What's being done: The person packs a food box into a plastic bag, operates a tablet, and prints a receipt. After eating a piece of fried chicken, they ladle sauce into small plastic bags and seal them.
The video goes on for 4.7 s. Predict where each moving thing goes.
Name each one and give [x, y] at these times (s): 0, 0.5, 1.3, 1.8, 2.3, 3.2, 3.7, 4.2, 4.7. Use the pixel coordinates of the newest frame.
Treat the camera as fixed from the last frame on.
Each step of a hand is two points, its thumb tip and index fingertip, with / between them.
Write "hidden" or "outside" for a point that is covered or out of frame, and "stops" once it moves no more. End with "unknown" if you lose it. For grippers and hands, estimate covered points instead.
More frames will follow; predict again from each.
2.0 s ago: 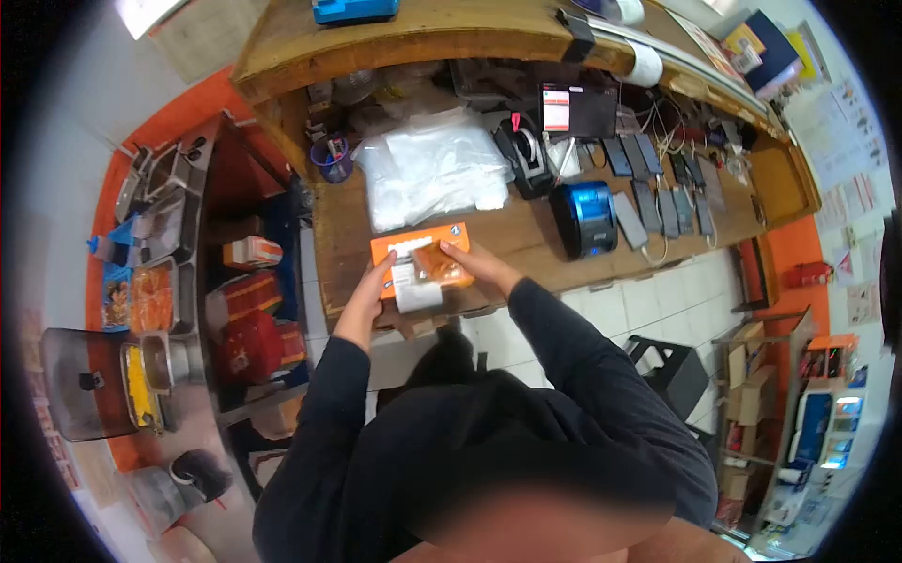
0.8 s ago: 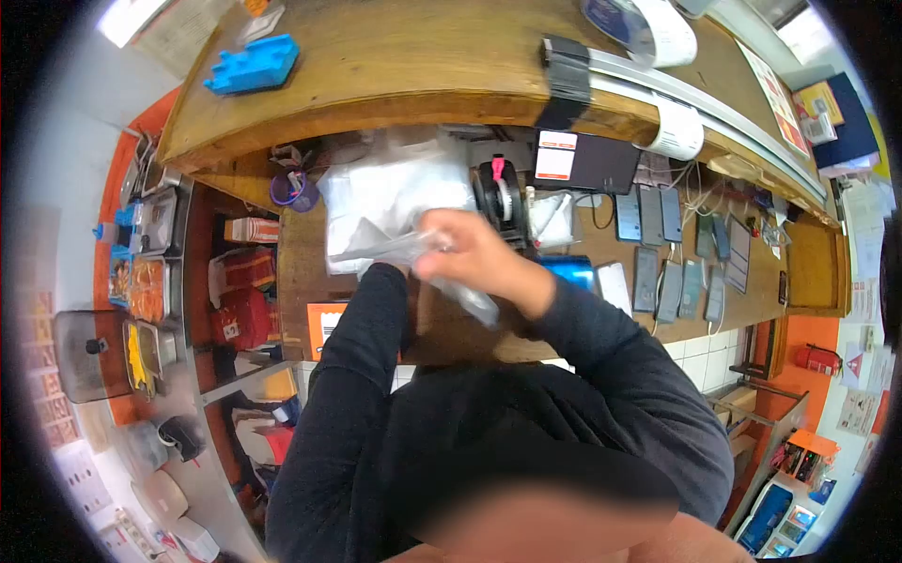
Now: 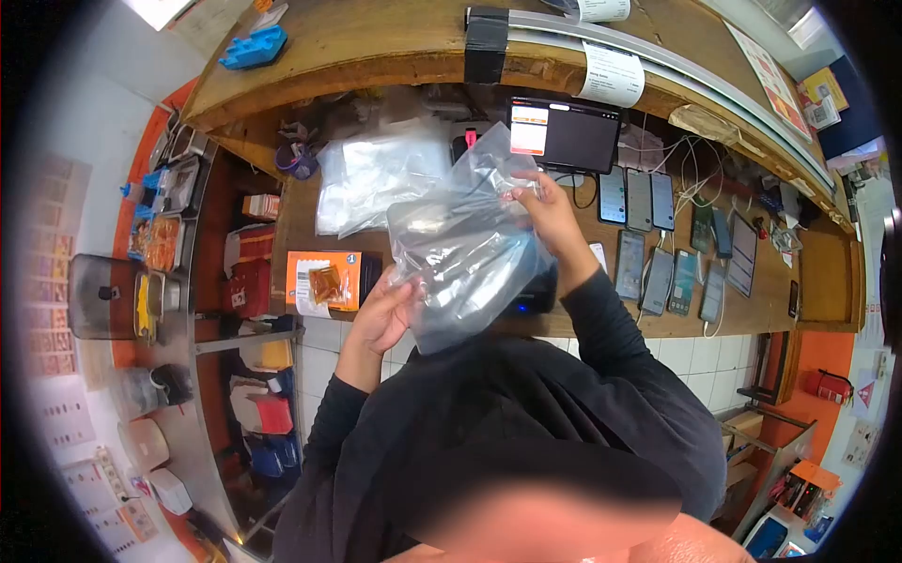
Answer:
clear plastic carrier bag: [465, 253] [453, 299] [398, 298] [386, 251] [401, 288] [393, 289] [404, 303] [417, 304] [415, 296]
left hand: [408, 289]/[417, 267] [434, 279]/[430, 272] [384, 272]/[378, 252] [326, 293]/[325, 277] [316, 301]/[321, 276] [345, 301]/[348, 296] [366, 332]/[362, 310] [375, 333]/[369, 306] [378, 334]/[371, 313]
right hand: [515, 191]/[511, 175] [443, 272]/[446, 277] [413, 270]/[407, 211] [460, 201]/[452, 171] [487, 250]/[481, 222] [436, 272]/[433, 271] [445, 283]/[440, 264] [371, 267]/[367, 264] [403, 123]/[409, 119]

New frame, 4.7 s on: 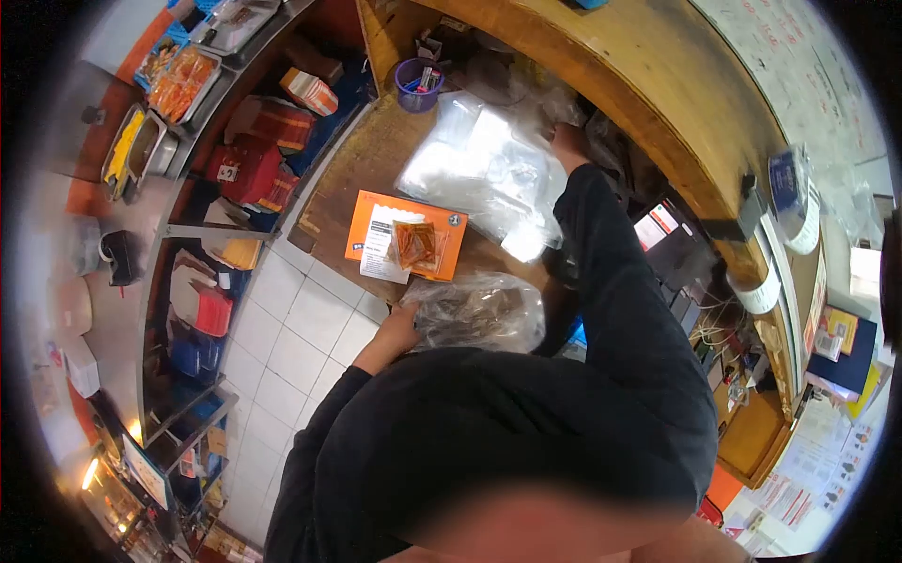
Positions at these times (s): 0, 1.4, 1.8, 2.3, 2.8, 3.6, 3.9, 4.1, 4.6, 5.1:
orange food box with label and sauce packet: [406, 238] [406, 238] [406, 238] [406, 238] [401, 238] [493, 169] [493, 169] [493, 169] [493, 169] [485, 164]
orange and blue katsu box: [422, 229] [422, 229] [422, 229] [422, 229] [422, 229] [410, 224] [403, 229] [420, 293] [463, 314] [455, 321]
small clear plastic packet: hidden [558, 121] [619, 173] [479, 324] hidden hidden hidden hidden hidden hidden
left hand: [418, 332]/[416, 303] [423, 325]/[419, 301] [424, 327]/[420, 299] [431, 334]/[417, 293] [434, 347]/[425, 303] [425, 344]/[424, 302] [427, 343]/[418, 299] [439, 322]/[442, 293] [407, 327]/[411, 281] [413, 344]/[431, 307]
right hand: [550, 128]/[554, 127] [568, 127]/[572, 130] [630, 206]/[637, 201] [495, 345]/[483, 333] [399, 276]/[368, 211] [403, 273]/[382, 204] [407, 283]/[382, 220] [431, 353]/[425, 286] [467, 344]/[437, 313] [482, 195]/[470, 132]

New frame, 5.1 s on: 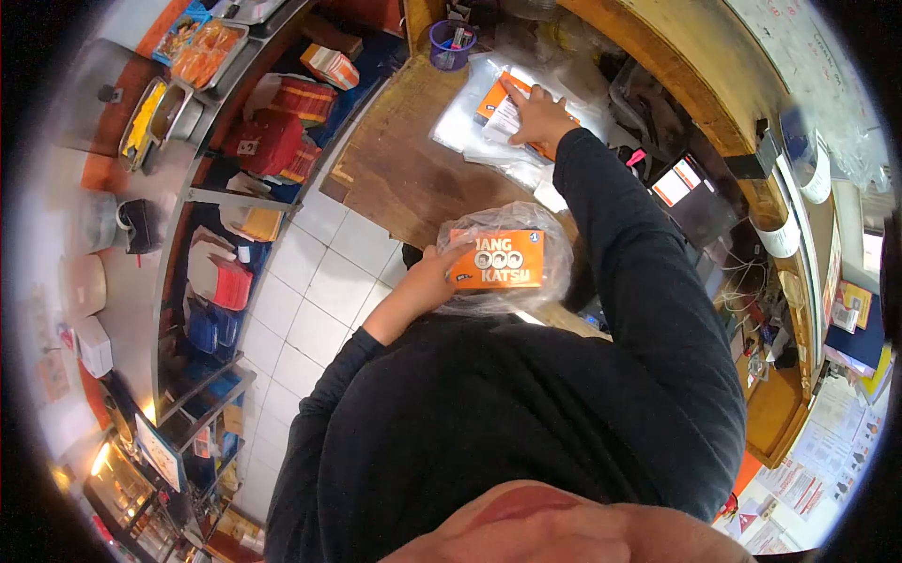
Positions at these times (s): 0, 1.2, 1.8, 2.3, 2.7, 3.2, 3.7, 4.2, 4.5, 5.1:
orange food box with label and sauce packet: [519, 113] [509, 276] [548, 306] [525, 277] [542, 268] [537, 256] [543, 249] stops
clear plastic carrier bag: [503, 258] [517, 263] [550, 299] [544, 263] [532, 260] [533, 259] [543, 254] stops
left hand: [451, 283]/[470, 245] [452, 274]/[461, 225] [474, 255]/[471, 259] [527, 266]/[536, 232] [522, 288]/[540, 231] [543, 279]/[555, 252] [546, 270]/[549, 256] [554, 255]/[544, 250] [551, 250]/[540, 249] [554, 251]/[551, 248]
right hand: [516, 142]/[504, 84] [555, 285]/[568, 243] [624, 268]/[623, 247] [518, 315]/[523, 259] [524, 262]/[522, 245] [644, 228]/[643, 218] [652, 205]/[665, 199] [657, 204]/[668, 199] [662, 209]/[671, 207] [640, 222]/[643, 222]

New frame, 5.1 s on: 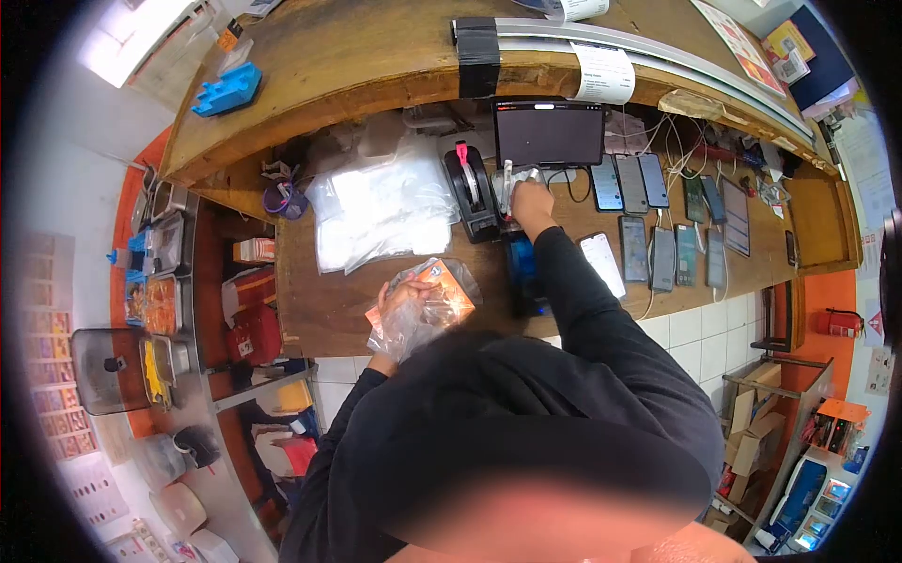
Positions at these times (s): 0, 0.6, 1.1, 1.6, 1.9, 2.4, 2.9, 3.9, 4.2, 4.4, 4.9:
orange food box with label and sauce packet: [423, 298] [421, 302] [421, 304] [416, 310] [421, 306] [430, 308] [422, 319] [431, 302] [431, 301] [432, 302] [425, 298]
thin white cable tie: hidden [526, 188] [516, 198] [429, 285] [460, 273] hidden hidden [417, 292] [417, 289] [414, 289] hidden
left hand: [429, 295]/[431, 293] [428, 303]/[426, 292] [425, 298]/[428, 298] [440, 305]/[432, 295] [429, 286]/[426, 282] [421, 296]/[419, 274] [424, 288]/[415, 282] [405, 290]/[413, 283] [405, 288]/[413, 281] [407, 289]/[411, 284] [399, 299]/[404, 292]
right hand: [516, 195]/[521, 192] [522, 172]/[523, 171] [521, 181]/[524, 178] [431, 290]/[432, 280] [460, 278]/[461, 273] [427, 287]/[432, 271] [429, 309]/[430, 300] [418, 299]/[426, 273] [417, 298]/[424, 271] [420, 289]/[417, 279] [499, 176]/[502, 174]

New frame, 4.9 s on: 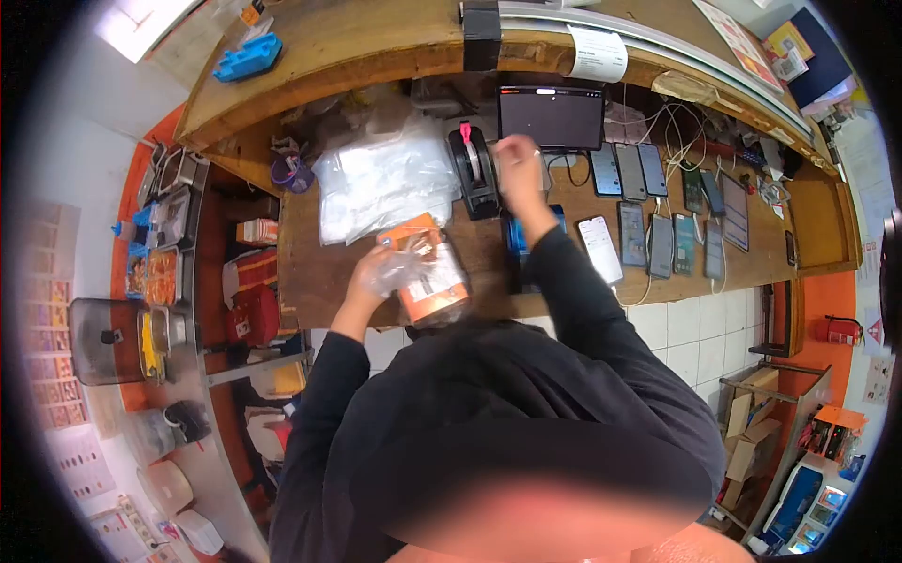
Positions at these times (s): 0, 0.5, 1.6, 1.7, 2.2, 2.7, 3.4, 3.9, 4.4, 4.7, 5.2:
orange food box with label and sauce packet: [423, 267] [375, 248] [375, 248] [375, 248] [375, 248] [375, 248] [373, 251] [515, 105] outside outside hidden
orange and blue katsu box: hidden hidden hidden hidden hidden hidden hidden [456, 155] outside outside hidden
clear plastic carrier bag: [419, 270] [361, 250] [361, 250] [361, 250] [361, 250] [361, 250] [360, 257] [493, 125] outside outside hidden
printed paper receipt: [598, 53] [600, 113] [477, 241] [478, 245] [491, 243] [387, 303] [382, 304] [547, 221] outside outside hidden
strip of clear tape: hidden hidden [502, 270] [503, 274] [514, 268] [417, 283] hidden hidden hidden hidden hidden
left hand: [398, 266]/[403, 260] [286, 229]/[268, 215] [479, 242]/[499, 231] [485, 239]/[499, 235] [470, 220]/[476, 225] [358, 307]/[361, 298] [361, 318]/[355, 310] [330, 364]/[324, 358] [392, 398]/[380, 396] [420, 423]/[408, 423] [449, 454]/[442, 452]
right hand: [499, 147]/[502, 145] [612, 108]/[612, 114] [505, 280]/[507, 292] [506, 288]/[507, 302] [522, 276]/[531, 284] [430, 275]/[442, 283] [361, 265]/[357, 234] [552, 62]/[533, 52] outside outside unknown

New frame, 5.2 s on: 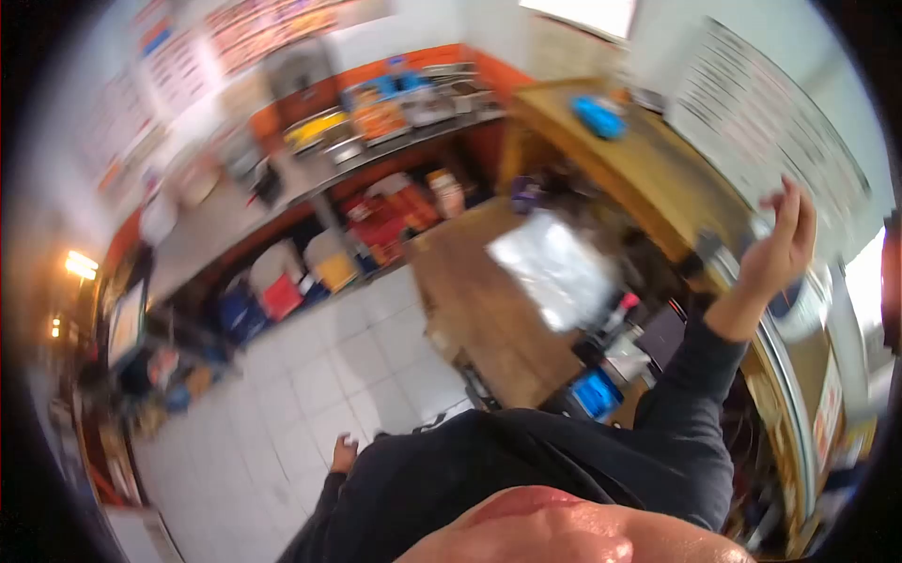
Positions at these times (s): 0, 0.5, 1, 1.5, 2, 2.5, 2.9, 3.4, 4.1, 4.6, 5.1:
smoky transparent food warmer lid: [302, 79] [302, 79] [302, 79] [302, 79] [309, 79] [304, 86] [313, 120] [314, 127] [314, 127] [314, 127] hidden
steel pan of brown sauce: [341, 142] [341, 142] [341, 142] [341, 142] [335, 140] [335, 146] [337, 151] [337, 150] [322, 141] hidden hidden
left hand: [355, 438]/[351, 432] [312, 502]/[312, 502] [255, 388]/[253, 386] [234, 125]/[232, 121] [287, 55]/[284, 45] [278, 91]/[280, 86] [293, 140]/[300, 133] [299, 145]/[304, 141] [194, 277]/[193, 271] [147, 391]/[142, 387] [134, 434]/[133, 435]
right hand: [793, 197]/[784, 178] [278, 271]/[280, 272] [297, 225]/[300, 233] [341, 146]/[342, 156] [339, 146]/[338, 150] [344, 151]/[344, 152] [350, 155]/[349, 155] [347, 159]/[349, 159] [332, 151]/[329, 161] [174, 258]/[178, 263] [92, 341]/[94, 343]

